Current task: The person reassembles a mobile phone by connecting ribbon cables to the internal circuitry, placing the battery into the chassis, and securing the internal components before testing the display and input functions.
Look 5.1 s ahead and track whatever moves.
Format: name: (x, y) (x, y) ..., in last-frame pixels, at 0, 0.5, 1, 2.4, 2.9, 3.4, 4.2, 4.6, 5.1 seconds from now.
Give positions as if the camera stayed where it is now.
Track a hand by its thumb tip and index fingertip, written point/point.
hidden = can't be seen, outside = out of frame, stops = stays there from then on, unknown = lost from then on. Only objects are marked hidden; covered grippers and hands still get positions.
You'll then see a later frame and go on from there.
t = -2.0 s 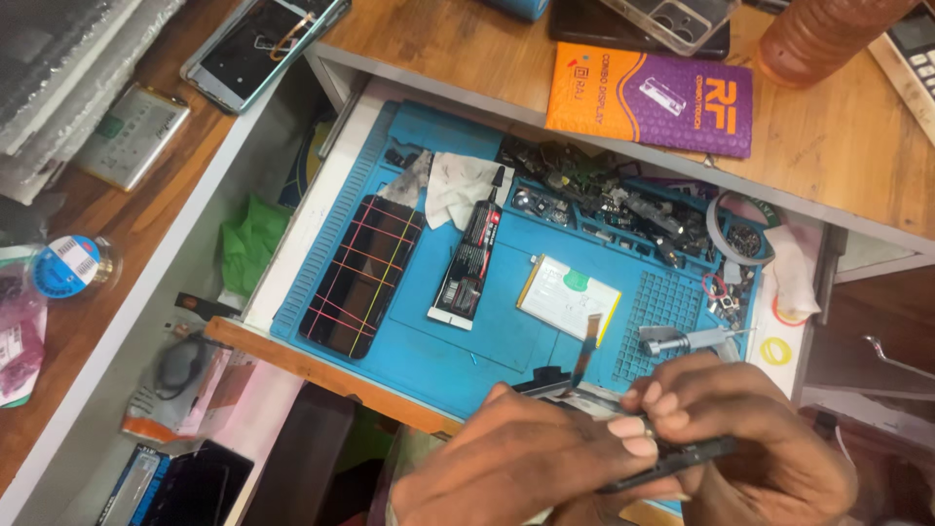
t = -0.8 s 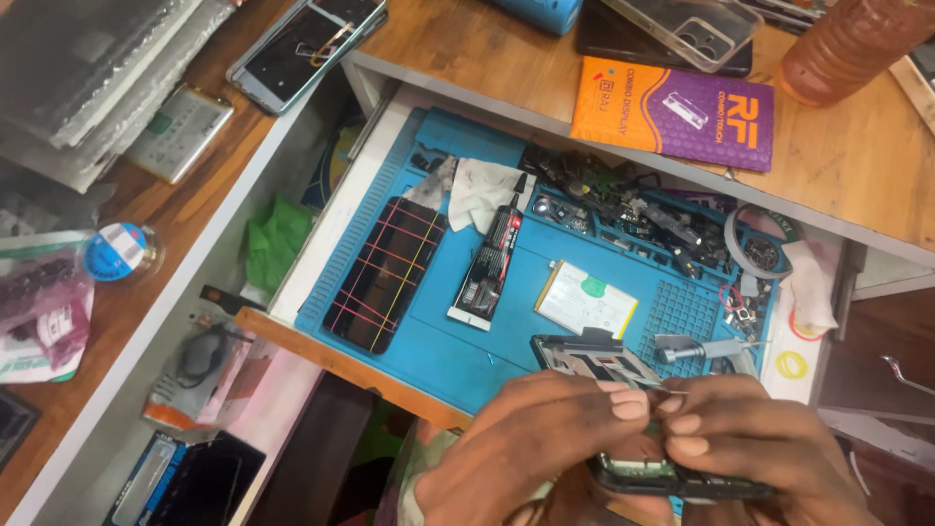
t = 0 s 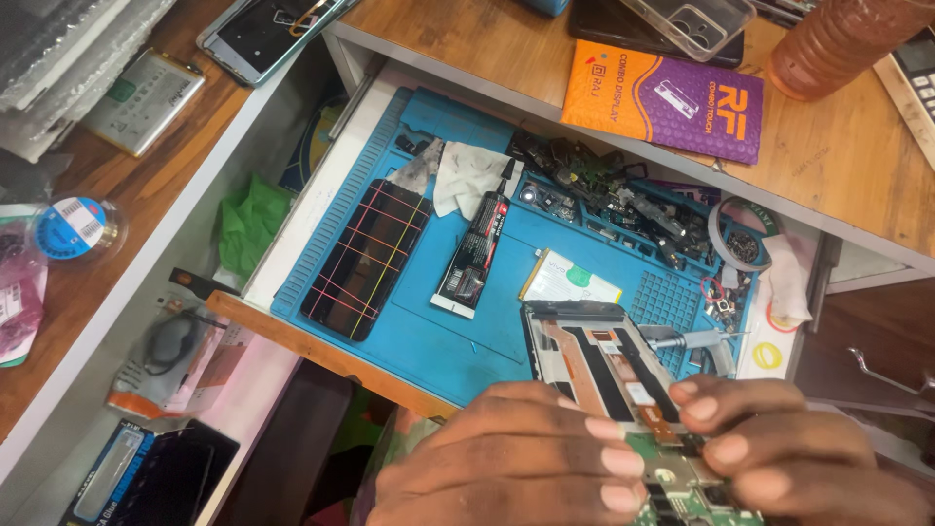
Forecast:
open phone chassis with display: (636, 416) (648, 413) (637, 407) (621, 401) (606, 381) (600, 380) (604, 375) (539, 372) (544, 343)
orange display ribbon cable: hidden hidden hidden hidden hidden hidden hidden (552, 384) (537, 352)
left hand: (603, 510)/(616, 483) (630, 468)/(625, 452) (597, 433)/(601, 409) (533, 375)/(487, 324) (503, 355)/(464, 311) (498, 361)/(455, 320) (511, 351)/(462, 296) (440, 292)/(513, 238) (462, 301)/(520, 235)
right hand: (784, 514)/(757, 471) (702, 510)/(752, 459) (668, 434)/(711, 429) (670, 407)/(697, 388) (653, 416)/(681, 362) (692, 396)/(716, 365) (708, 399)/(713, 368) (625, 467)/(613, 429) (558, 485)/(575, 400)

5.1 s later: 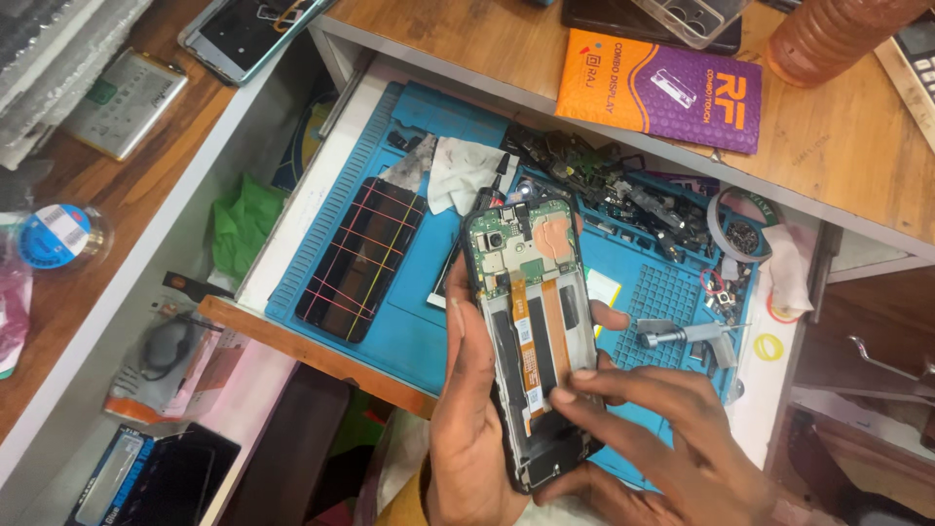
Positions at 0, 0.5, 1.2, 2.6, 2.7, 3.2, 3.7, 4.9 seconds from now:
open phone chassis with display: (533, 339) (530, 321) (509, 306) (481, 297) (480, 297) (472, 291) (419, 265) (436, 273)
orange and purple RF display package: (659, 91) (659, 91) (659, 91) (659, 91) (659, 91) (659, 91) (659, 91) (667, 73)
white phone battery with yellow edges: (602, 295) (602, 295) (602, 295) (602, 295) (602, 295) (602, 295) (578, 292) (529, 237)
orange display ribbon cable: (526, 348) (524, 328) (499, 309) (471, 302) (470, 303) (463, 297) (411, 274) (424, 281)
left hand: (448, 297)/(507, 229) (470, 292)/(504, 234) (456, 271)/(497, 231) (430, 251)/(469, 210) (431, 250)/(470, 210) (421, 247)/(462, 211) (351, 222)/(425, 187) (370, 227)/(449, 200)
right hand: (551, 482)/(566, 395) (561, 396)/(555, 374) (530, 386)/(511, 368) (513, 386)/(494, 362) (505, 389)/(498, 370) (492, 382)/(494, 358) (568, 324)/(580, 249) (625, 145)/(674, 71)

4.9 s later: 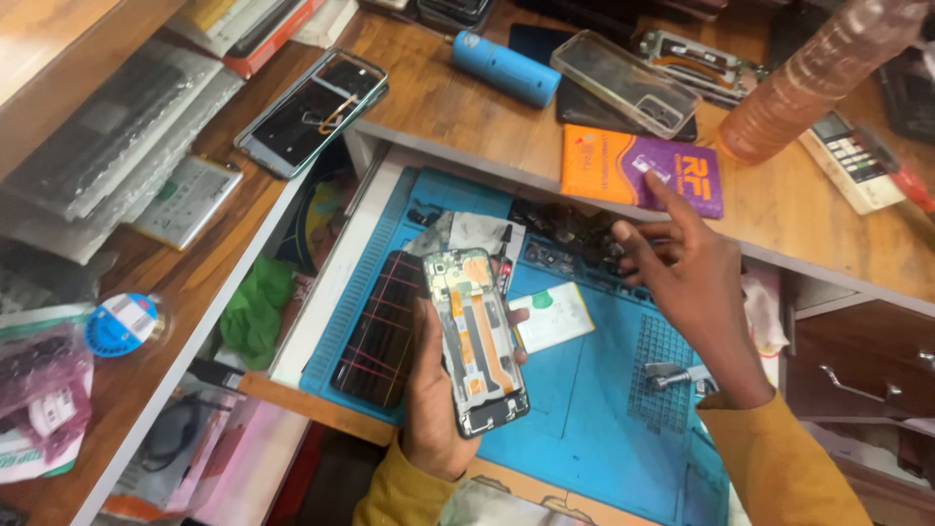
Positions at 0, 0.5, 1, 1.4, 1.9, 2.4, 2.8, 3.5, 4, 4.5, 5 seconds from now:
open phone chassis with display: (476, 342) (500, 349) (510, 371) (532, 388) (512, 373) (488, 358) (515, 373) (596, 383) (612, 386) stops
orange and purple RF display package: (641, 171) (655, 297) (642, 402) (605, 389) (571, 358) (543, 327) (590, 372) (631, 387) (605, 386) stops
orange display ribbon cable: (466, 349) (487, 357) (497, 376) (518, 395) (500, 377) (476, 365) (502, 380) (584, 380) (597, 380) stops
left hand: (419, 306)/(480, 277) (436, 306)/(510, 279) (457, 325)/(504, 296) (487, 345)/(535, 324) (463, 326)/(515, 306) (433, 317)/(500, 295) (523, 348)/(497, 290) (604, 389)/(566, 324) (617, 399)/(591, 308) (595, 402)/(588, 339) (577, 394)/(591, 343)
right hand: (618, 227)/(646, 170) (670, 317)/(684, 284) (654, 404)/(674, 368) (612, 401)/(628, 360) (579, 347)/(583, 318) (546, 318)/(553, 284) (619, 367)/(631, 336) (653, 370)/(646, 336) (639, 384)/(647, 346) (636, 380)/(646, 341) (610, 371)/(615, 336)

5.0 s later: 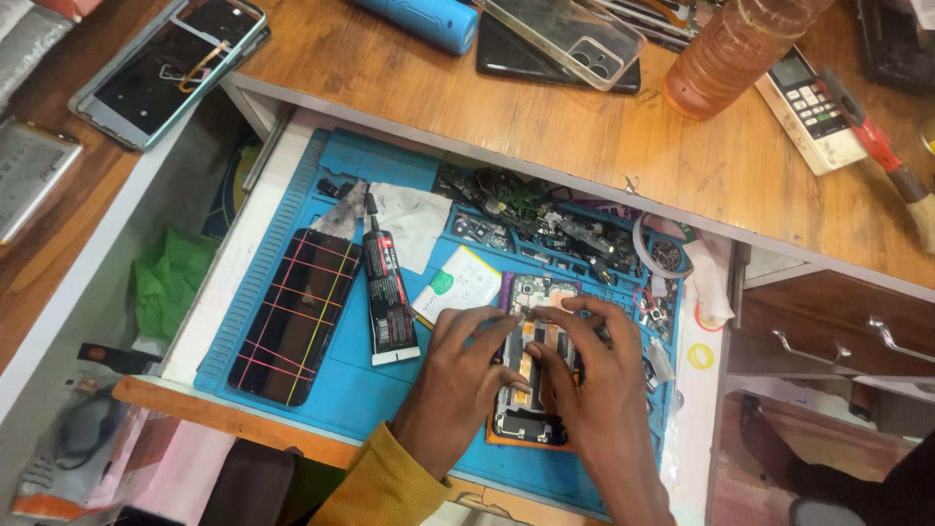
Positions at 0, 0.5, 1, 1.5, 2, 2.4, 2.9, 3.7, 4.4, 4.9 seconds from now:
orange display ribbon cable: (524, 359) (527, 396) (544, 427) (525, 420) (520, 427) (527, 408) (525, 408) (528, 408) (530, 409) (527, 431)
left hand: (504, 373)/(520, 318) (511, 385)/(514, 384) (529, 440)/(523, 443) (535, 437)/(523, 437) (534, 438)/(524, 440) (527, 423)/(525, 416) (526, 415)/(525, 411) (527, 416)/(527, 408) (521, 425)/(524, 412) (530, 430)/(523, 427)
right hand: (539, 348)/(546, 311) (552, 407)/(551, 397) (549, 421)/(543, 377) (550, 421)/(534, 391) (539, 431)/(537, 408) (541, 422)/(539, 394) (534, 422)/(537, 392) (545, 413)/(544, 395) (548, 400)/(547, 384) (670, 334)/(665, 335)

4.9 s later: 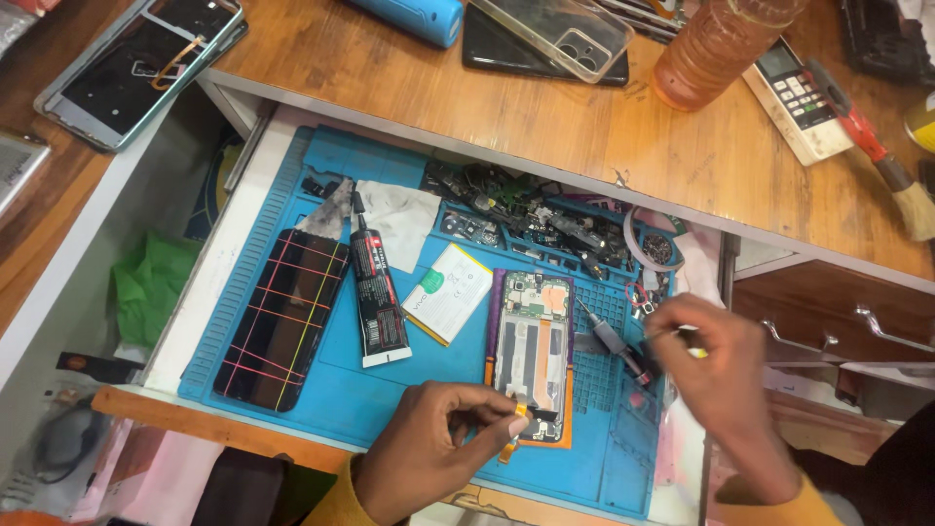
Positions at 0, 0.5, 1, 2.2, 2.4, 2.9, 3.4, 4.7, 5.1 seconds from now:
orange display ribbon cable: (516, 428) (510, 422) (513, 411) (515, 367) (514, 366) (516, 364) (517, 368) (519, 372) (511, 376)
left hand: (519, 428)/(512, 424) (514, 421)/(508, 415) (513, 409)/(512, 403) (516, 431)/(511, 392) (521, 427)/(516, 385) (526, 424)/(522, 364) (522, 416)/(527, 359) (519, 405)/(523, 366) (512, 372)/(518, 390)
right hand: (658, 327)/(653, 328) (703, 306)/(730, 316) (556, 377)/(561, 343) (533, 353)/(531, 324) (534, 348)/(533, 329) (532, 349)/(533, 329) (532, 348)/(531, 329) (540, 348)/(540, 332) (533, 395)/(527, 376)

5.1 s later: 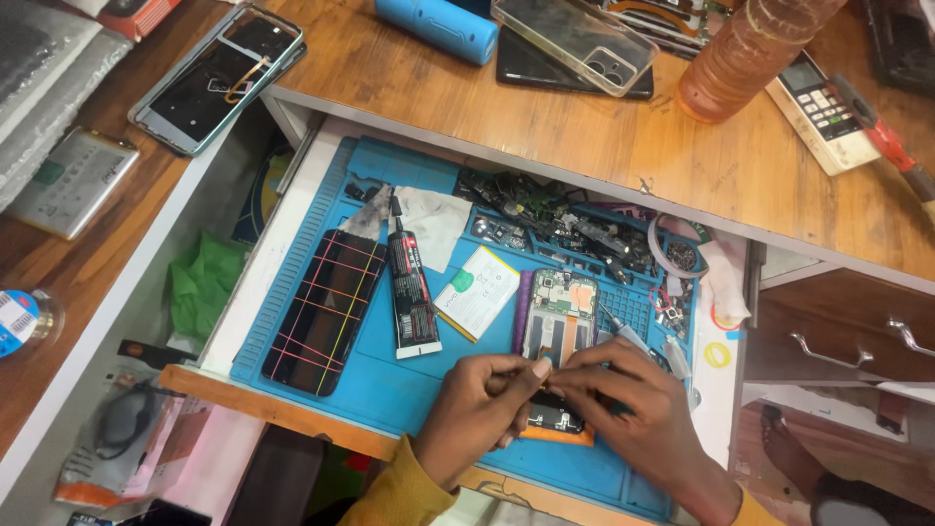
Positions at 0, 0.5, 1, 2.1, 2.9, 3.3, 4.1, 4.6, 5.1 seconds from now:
left hand: (545, 368)/(549, 388) (547, 380)/(545, 388) (546, 385)/(542, 375) (543, 378)/(541, 375) (545, 381)/(542, 371) (543, 383)/(543, 371) (550, 382)/(543, 380) (549, 369)/(544, 357) (560, 342)/(530, 270)
right hand: (565, 391)/(559, 372) (579, 375)/(562, 350) (562, 369)/(556, 345) (556, 365)/(557, 353) (565, 376)/(563, 362) (563, 376)/(556, 350) (609, 371)/(607, 351) (773, 362)/(790, 356) (761, 334)/(758, 314)

